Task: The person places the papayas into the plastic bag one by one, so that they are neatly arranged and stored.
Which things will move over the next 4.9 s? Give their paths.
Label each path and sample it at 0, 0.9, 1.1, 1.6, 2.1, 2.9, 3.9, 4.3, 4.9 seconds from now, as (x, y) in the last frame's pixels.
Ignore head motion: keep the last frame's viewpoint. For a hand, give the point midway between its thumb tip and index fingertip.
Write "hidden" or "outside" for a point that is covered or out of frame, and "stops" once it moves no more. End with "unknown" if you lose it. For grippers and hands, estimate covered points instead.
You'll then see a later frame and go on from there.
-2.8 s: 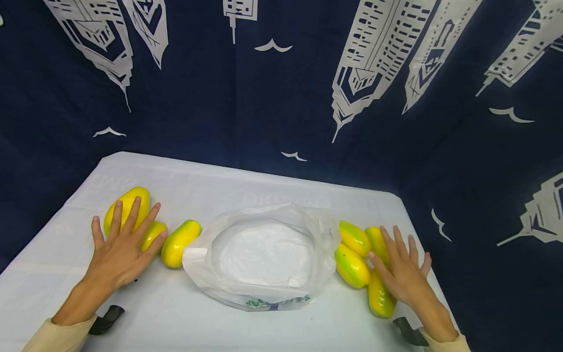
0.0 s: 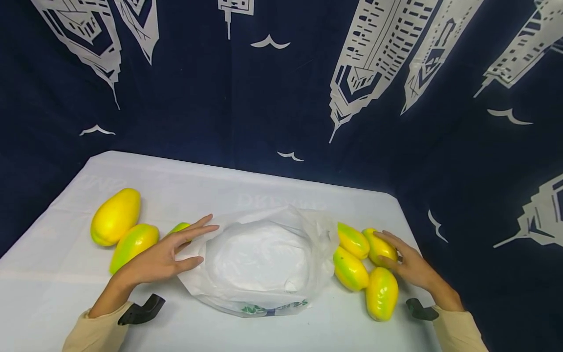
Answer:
yellow-green papaya: (380, 247) (382, 242) (382, 241) (382, 233) (371, 225) (331, 226) (263, 251) (244, 259) (232, 271)
right hand: (381, 244) (386, 242) (385, 240) (383, 234) (373, 228) (336, 231) (265, 251) (246, 259) (235, 271)

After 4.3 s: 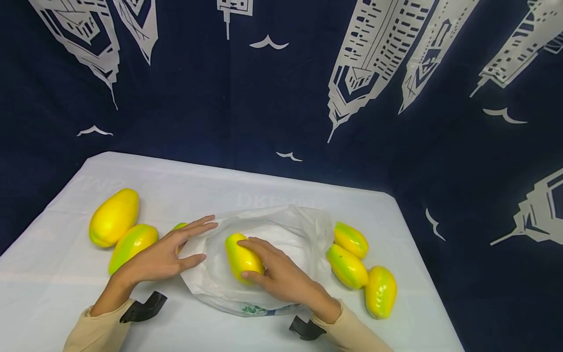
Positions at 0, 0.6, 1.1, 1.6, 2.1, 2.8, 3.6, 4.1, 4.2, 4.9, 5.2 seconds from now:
yellow-green papaya: (244, 258) (232, 271) (229, 272) (231, 270) (236, 265) (241, 261) stops
right hand: (246, 258) (235, 271) (235, 271) (237, 269) (243, 264) (258, 252) (355, 215) (370, 221) (369, 224) (358, 234) (356, 237)

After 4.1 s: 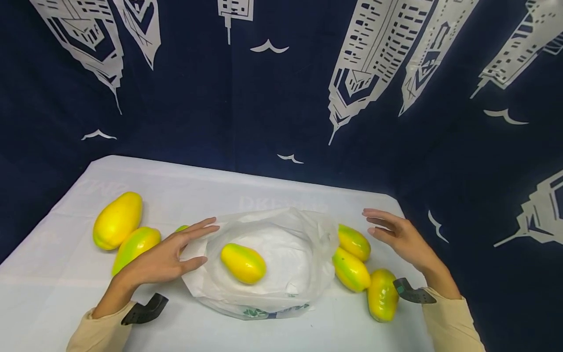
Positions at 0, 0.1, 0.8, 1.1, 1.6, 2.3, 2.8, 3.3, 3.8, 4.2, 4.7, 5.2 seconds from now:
yellow-green papaya: (353, 242) (353, 242) (353, 242) (354, 241) (353, 241) (358, 236) (362, 229) (364, 222) (361, 214) (351, 211) (342, 210) (330, 210)
right hand: (371, 222) (370, 226) (360, 236) (358, 239) (357, 239) (365, 232) (370, 225) (372, 218) (371, 210) (362, 208) (355, 210) (341, 209)

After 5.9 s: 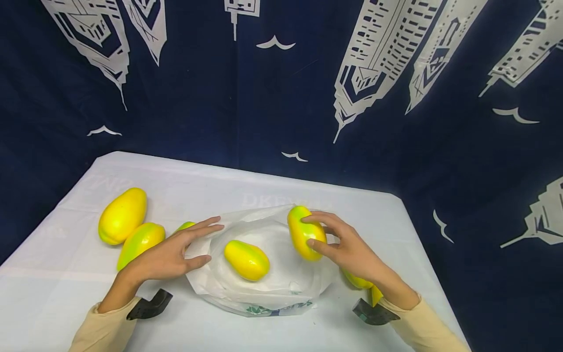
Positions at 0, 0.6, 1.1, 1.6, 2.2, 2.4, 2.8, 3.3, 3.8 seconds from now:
yellow-green papaya: (306, 233) (303, 246) (307, 249) (305, 254) (303, 256) (301, 256) (293, 257) stops
right hand: (312, 234) (306, 245) (309, 250) (307, 253) (306, 253) (307, 252) (310, 249) (342, 235) (369, 235)

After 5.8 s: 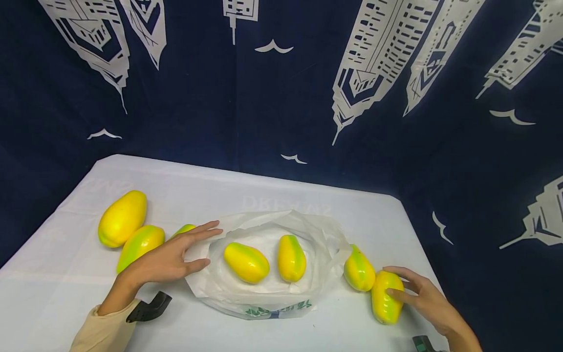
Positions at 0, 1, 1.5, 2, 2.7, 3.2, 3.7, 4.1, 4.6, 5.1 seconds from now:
yellow-green papaya: (387, 297) (396, 284) (396, 271) (387, 251) (357, 236) (323, 237) (301, 242) (293, 244) (288, 249) (274, 255)
right hand: (390, 279) (401, 267) (402, 252) (392, 235) (362, 221) (327, 224) (305, 229) (296, 231) (288, 235) (275, 241)

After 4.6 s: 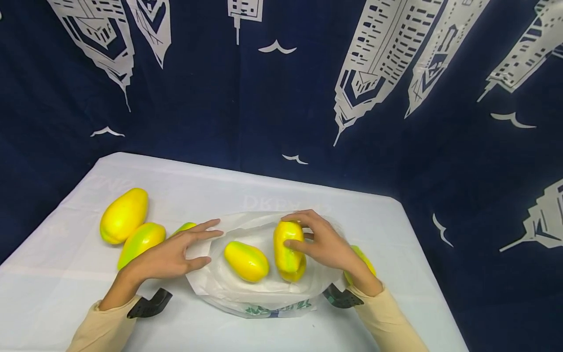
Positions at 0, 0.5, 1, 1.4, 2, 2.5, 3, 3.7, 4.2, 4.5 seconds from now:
yellow-green papaya: (289, 247) (275, 254) (270, 260) (266, 265) stops
right hand: (289, 234) (276, 240) (275, 245) (277, 243) (289, 237) (327, 225) (370, 224) (384, 248) (371, 257) (367, 257)

